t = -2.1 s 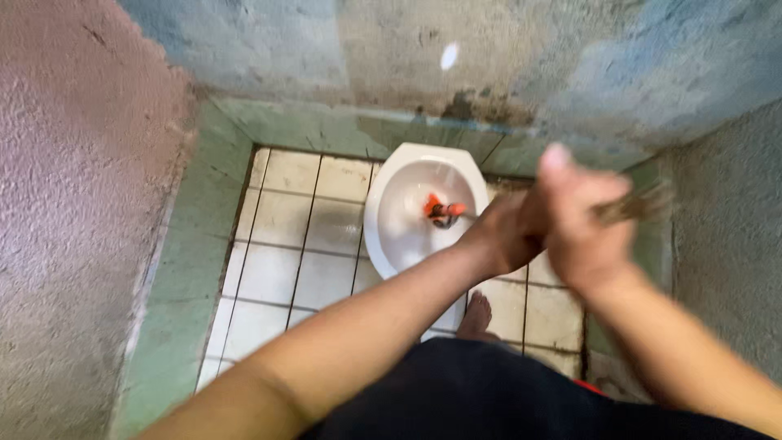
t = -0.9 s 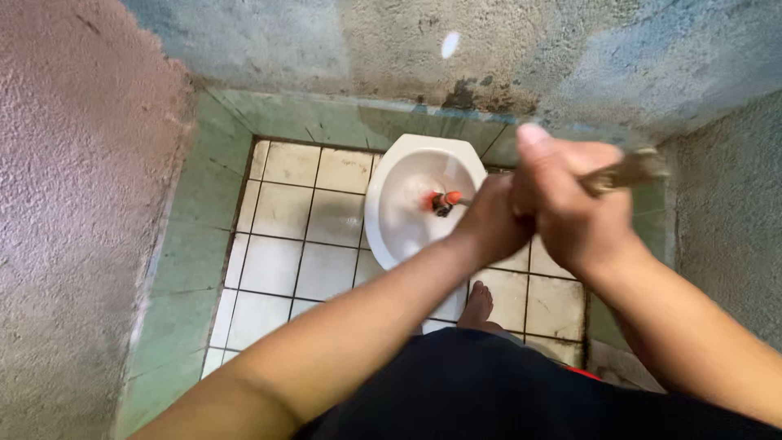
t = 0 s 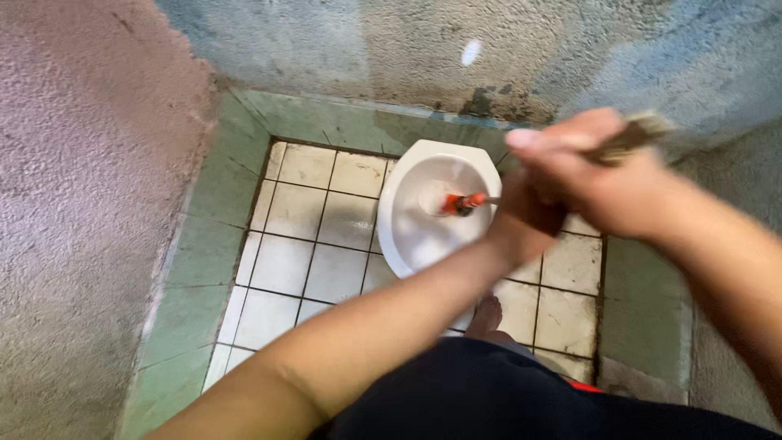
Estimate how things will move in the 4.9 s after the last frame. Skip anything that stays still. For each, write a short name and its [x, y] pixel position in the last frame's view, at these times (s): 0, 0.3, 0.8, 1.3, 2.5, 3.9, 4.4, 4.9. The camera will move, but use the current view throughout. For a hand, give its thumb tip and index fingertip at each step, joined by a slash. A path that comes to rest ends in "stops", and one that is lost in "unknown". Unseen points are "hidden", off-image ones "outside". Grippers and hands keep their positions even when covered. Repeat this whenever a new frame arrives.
orange toilet brush with long wooden handle: [483, 199] [451, 210] [452, 206] [450, 201] [467, 197] [447, 201] [454, 204] [447, 203]
left hand: [552, 174]/[571, 165] [535, 219]/[540, 217] [529, 206]/[529, 225] [536, 204]/[538, 200] [602, 170]/[576, 184] [528, 195]/[536, 189] [533, 198]/[534, 194] [528, 209]/[538, 200]
right hand: [532, 153]/[563, 197] [468, 200]/[474, 213] [467, 213]/[469, 226] [467, 189]/[464, 189] [680, 118]/[655, 160] [514, 146]/[524, 153] [498, 155]/[514, 192] [483, 182]/[492, 203]

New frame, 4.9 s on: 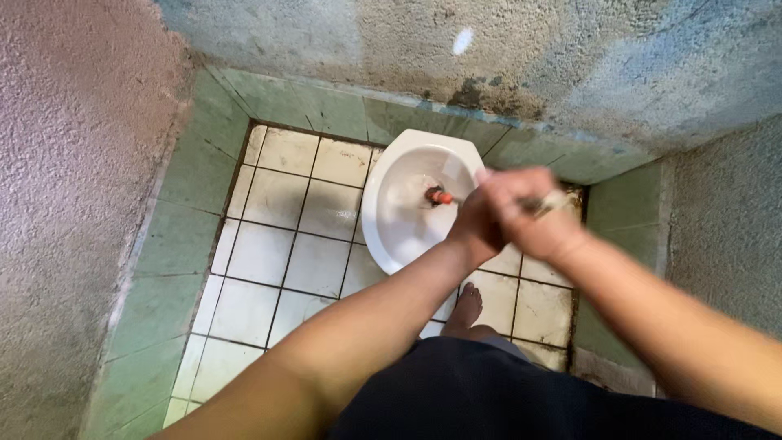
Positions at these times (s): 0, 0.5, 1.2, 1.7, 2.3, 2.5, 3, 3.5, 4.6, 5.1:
orange toilet brush with long wooden handle: [450, 199] [465, 191] [463, 188] [462, 202] [469, 216] [574, 189] [498, 236] [522, 252] [510, 228] [471, 227]
left hand: [529, 208]/[539, 200] [549, 198]/[553, 191] [543, 201]/[547, 185] [541, 216]/[547, 212] [538, 217]/[528, 223] [556, 215]/[529, 210] [580, 239]/[573, 245] [617, 256]/[595, 271] [606, 244]/[600, 236] [537, 246]/[528, 252]
right hand: [492, 180]/[498, 201] [563, 135]/[555, 185] [539, 137]/[537, 180] [540, 174]/[535, 207] [614, 151]/[606, 216] outside [710, 189]/[701, 265] outside [619, 256]/[652, 301] [530, 245]/[537, 271]

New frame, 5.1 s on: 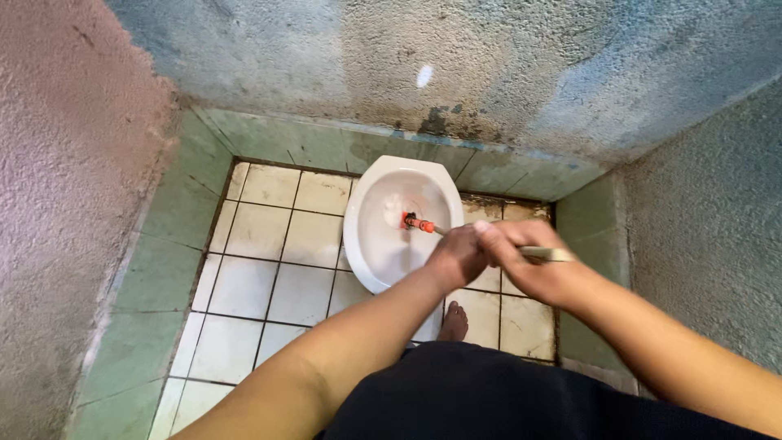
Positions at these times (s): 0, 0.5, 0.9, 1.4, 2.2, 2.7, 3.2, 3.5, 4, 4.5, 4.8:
orange toilet brush with long wooden handle: [434, 229] [429, 224] [456, 246] [463, 211] [436, 214] [438, 217] [464, 202] [450, 218] [463, 252] [462, 198] [428, 228]
left hand: [495, 244]/[489, 253] [494, 245]/[485, 244] [562, 233]/[542, 246] [530, 211]/[527, 221] [492, 223]/[487, 223] [510, 218]/[499, 226] [557, 160]/[543, 181] [528, 198]/[520, 219] [557, 220]/[538, 228] [528, 197]/[519, 211] [466, 258]/[458, 243]
right hand: [479, 232]/[489, 257] [567, 173]/[541, 231] outside/[725, 180] [677, 141]/[642, 220] [581, 186]/[563, 198] [506, 234]/[538, 259] [686, 65]/[715, 159] [583, 194]/[605, 241] outside [668, 162]/[640, 209] [514, 216]/[514, 264]

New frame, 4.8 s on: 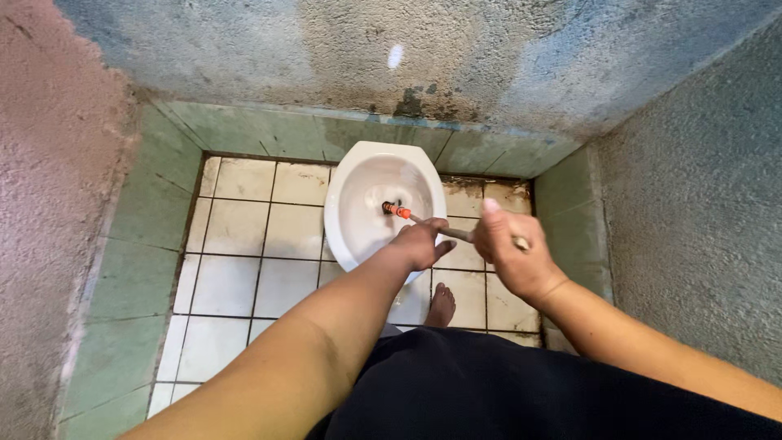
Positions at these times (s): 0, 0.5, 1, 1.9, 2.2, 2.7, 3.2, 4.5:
orange toilet brush with long wooden handle: [412, 218] [433, 227] [438, 230] [450, 216] [450, 230] [419, 214] [452, 204] [408, 197]
left hand: [452, 244]/[444, 230] [544, 231]/[532, 226] [516, 246]/[510, 240] [521, 226]/[516, 228] [545, 235]/[539, 232] [455, 249]/[446, 249] [511, 197]/[506, 199] [483, 192]/[482, 181]
right hand: [494, 199]/[498, 248] [777, 83]/[720, 148] [758, 170]/[720, 230] [764, 147]/[715, 200] outside [477, 233]/[479, 254] [551, 138]/[565, 191] [553, 120]/[536, 156]

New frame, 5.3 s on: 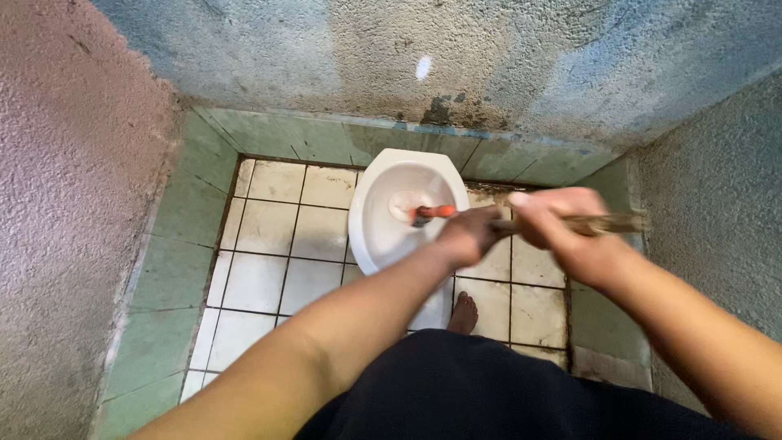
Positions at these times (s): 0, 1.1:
orange toilet brush with long wooden handle: [452, 213] [433, 216]
left hand: [515, 228]/[501, 224] [490, 227]/[497, 215]
right hand: [532, 192]/[538, 227] [467, 197]/[483, 227]

